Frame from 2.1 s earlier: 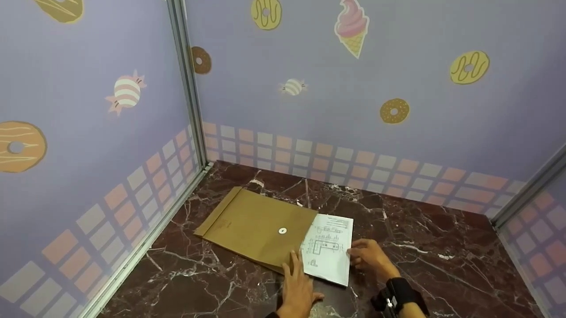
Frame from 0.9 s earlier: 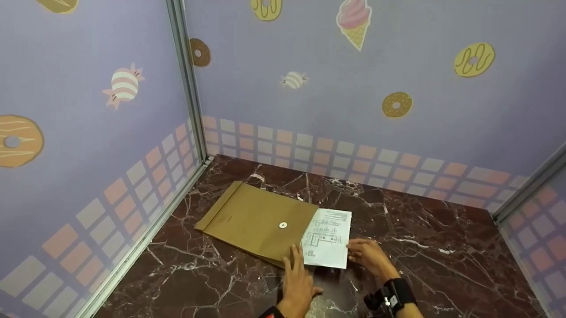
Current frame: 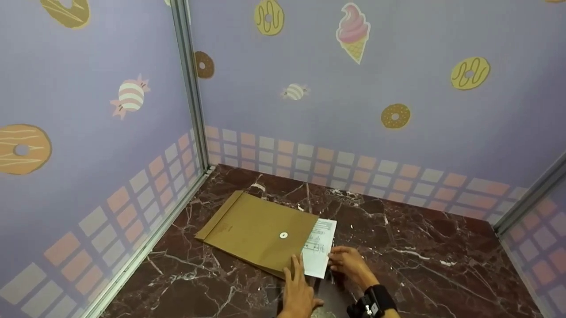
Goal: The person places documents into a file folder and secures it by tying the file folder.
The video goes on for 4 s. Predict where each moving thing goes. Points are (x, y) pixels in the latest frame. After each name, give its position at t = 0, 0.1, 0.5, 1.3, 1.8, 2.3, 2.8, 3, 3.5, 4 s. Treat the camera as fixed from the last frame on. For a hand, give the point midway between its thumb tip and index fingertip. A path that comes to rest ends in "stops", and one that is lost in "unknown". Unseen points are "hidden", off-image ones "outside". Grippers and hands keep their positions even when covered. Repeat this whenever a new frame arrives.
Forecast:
white printed documents: (318, 248) (317, 247) (315, 248) (310, 245) (311, 239) (310, 237) hidden hidden hidden hidden
right hand: (325, 249) (323, 249) (318, 250) (309, 246) (304, 245) (301, 246) (300, 247) (300, 248) (300, 247) (301, 243)

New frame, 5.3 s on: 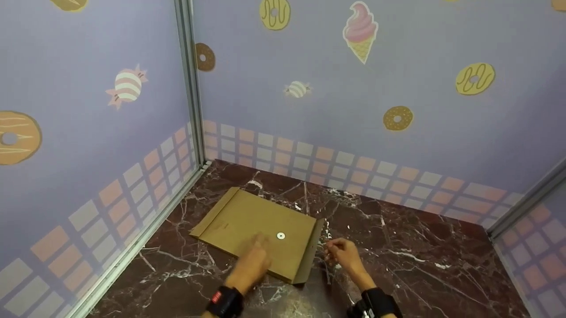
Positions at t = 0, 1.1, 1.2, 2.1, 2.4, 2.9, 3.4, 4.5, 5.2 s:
brown string-tie file folder: (258, 233) (285, 258) (289, 263) (294, 270) stops
left hand: (270, 248) (291, 277) (293, 283) (327, 311) (332, 317) outside unknown
right hand: (325, 242) (326, 268) (327, 274) (339, 274) (340, 276) (339, 275) (343, 269) (325, 283) (315, 265)

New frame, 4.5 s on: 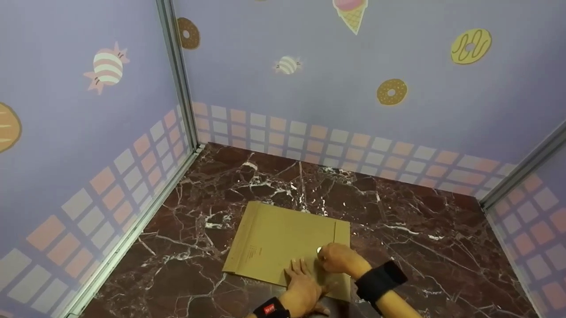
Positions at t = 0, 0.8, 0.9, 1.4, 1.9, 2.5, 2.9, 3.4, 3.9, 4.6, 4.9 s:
left hand: (329, 292) (320, 286) (320, 284) (320, 275) (320, 273) (328, 289) (323, 284) (320, 287) (318, 285) (319, 282) (320, 278)
right hand: (321, 259) (311, 242) (313, 241) (320, 237) (325, 241) (325, 244) (321, 255) (316, 258) (312, 256) (315, 247) (314, 244)

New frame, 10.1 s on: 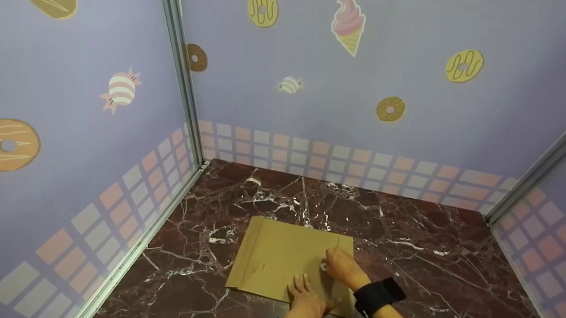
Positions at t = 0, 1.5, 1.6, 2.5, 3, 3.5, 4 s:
left hand: (322, 289) (322, 300) (325, 299) (323, 298) (322, 288) (335, 309) (330, 311)
right hand: (325, 259) (311, 264) (311, 266) (319, 257) (323, 254) (325, 260) (322, 269)

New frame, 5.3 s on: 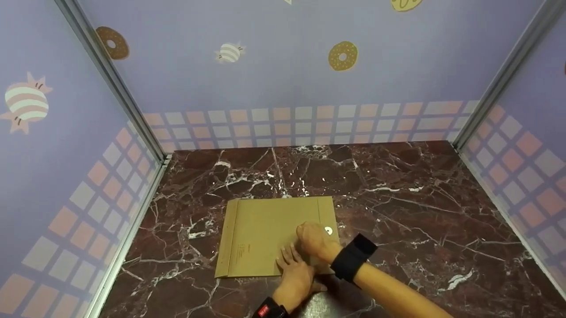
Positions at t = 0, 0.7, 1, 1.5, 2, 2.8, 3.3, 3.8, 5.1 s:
right hand: (299, 235) (301, 230) (302, 224) (307, 220) (310, 222) (308, 230) (304, 240) (301, 238) unknown

